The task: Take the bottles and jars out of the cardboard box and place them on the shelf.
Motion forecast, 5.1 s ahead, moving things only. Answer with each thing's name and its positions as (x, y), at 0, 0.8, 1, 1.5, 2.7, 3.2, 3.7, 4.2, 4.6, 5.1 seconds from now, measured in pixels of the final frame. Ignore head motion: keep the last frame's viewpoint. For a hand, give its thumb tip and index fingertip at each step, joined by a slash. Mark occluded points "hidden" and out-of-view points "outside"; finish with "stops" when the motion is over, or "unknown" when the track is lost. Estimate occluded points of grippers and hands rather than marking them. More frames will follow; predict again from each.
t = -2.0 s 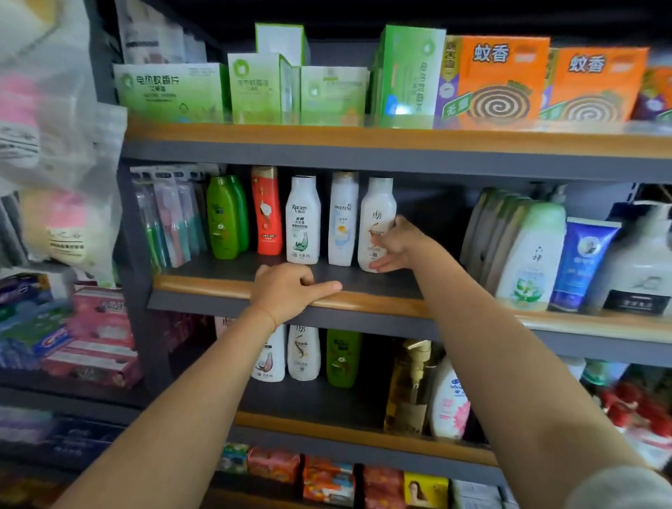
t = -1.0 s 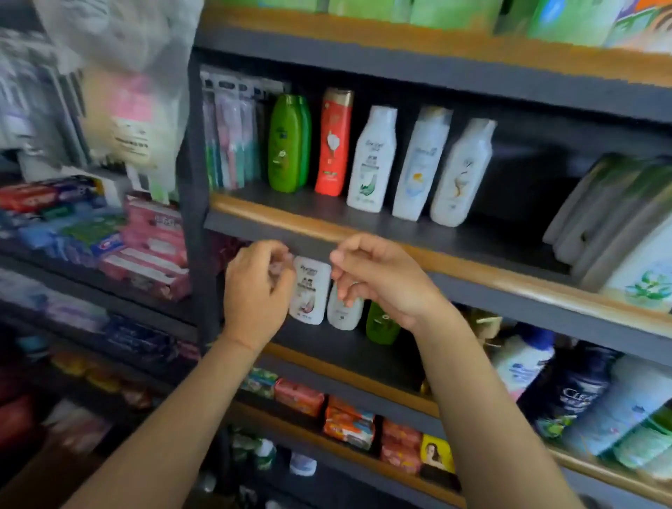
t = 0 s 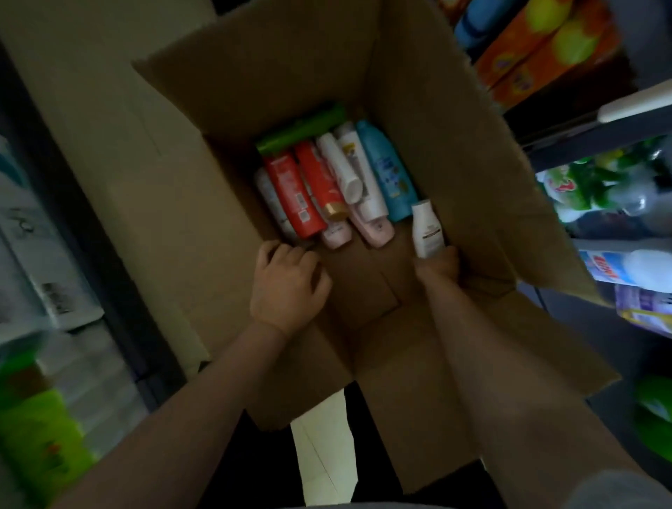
red bottle with gold cap: (320, 180) (320, 180) (320, 180) (320, 180) (320, 180) (320, 180) (320, 180) (312, 179) (301, 157) hidden

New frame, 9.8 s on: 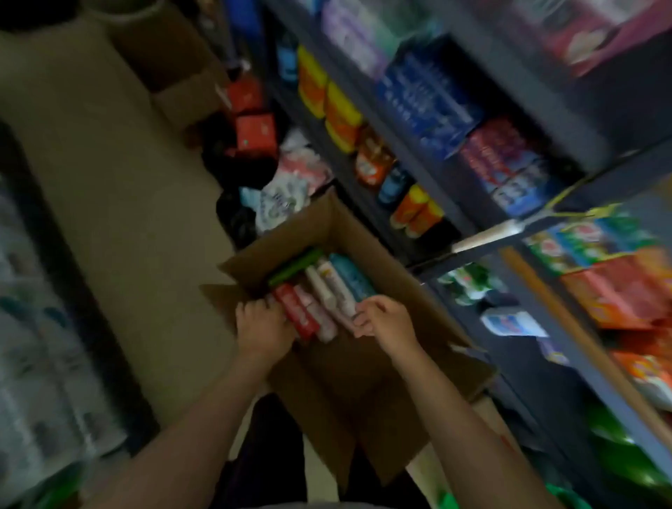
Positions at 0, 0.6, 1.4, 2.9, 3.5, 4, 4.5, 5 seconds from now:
red bottle with gold cap: (295, 310) (290, 308) (332, 235) hidden hidden hidden hidden hidden
white Rocien shampoo bottle: (320, 287) (320, 287) (320, 287) (320, 287) (320, 287) (320, 287) (320, 287) (296, 292)
left hand: (294, 320)/(281, 311) (265, 325)/(256, 304) (319, 214)/(320, 222) unknown
right hand: (365, 306)/(358, 316) (301, 329)/(309, 321) (342, 278)/(353, 254) unknown

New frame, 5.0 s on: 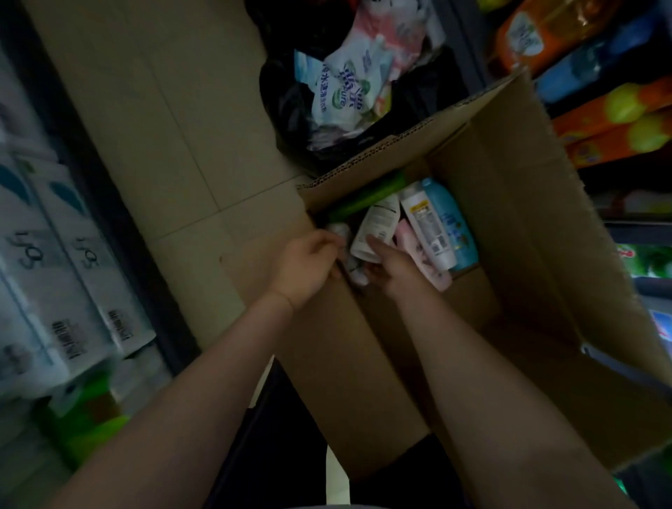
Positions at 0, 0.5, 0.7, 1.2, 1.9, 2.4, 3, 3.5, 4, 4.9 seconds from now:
white Rocien shampoo bottle: (376, 228) (410, 234) (620, 279) hidden hidden hidden hidden hidden hidden hidden
pink shampoo bottle: (409, 281) (409, 281) (409, 281) (409, 281) (409, 281) (409, 281) (409, 281) (409, 281) (384, 254) (465, 247)
left hand: (335, 246)/(348, 250) (427, 177)/(408, 176) (638, 130)/(637, 151) unknown
right hand: (364, 237)/(369, 236) (403, 313)/(426, 270) (595, 346)/(591, 304) unknown

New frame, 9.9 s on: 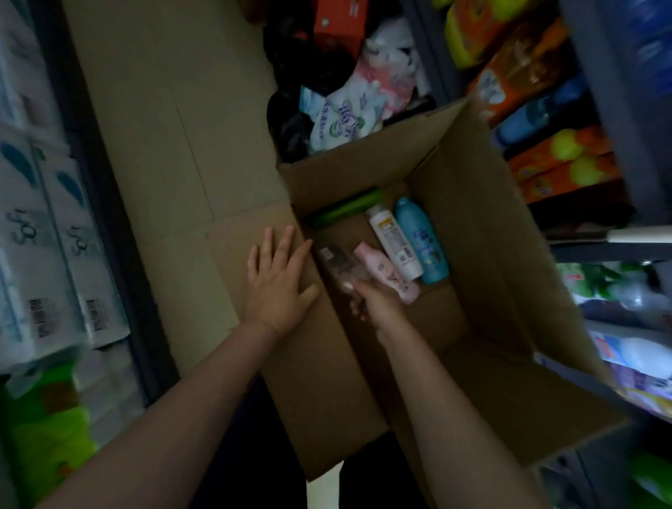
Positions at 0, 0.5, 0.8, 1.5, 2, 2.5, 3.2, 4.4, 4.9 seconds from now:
pink shampoo bottle: (386, 272) (386, 272) hidden hidden hidden hidden hidden (373, 288) outside

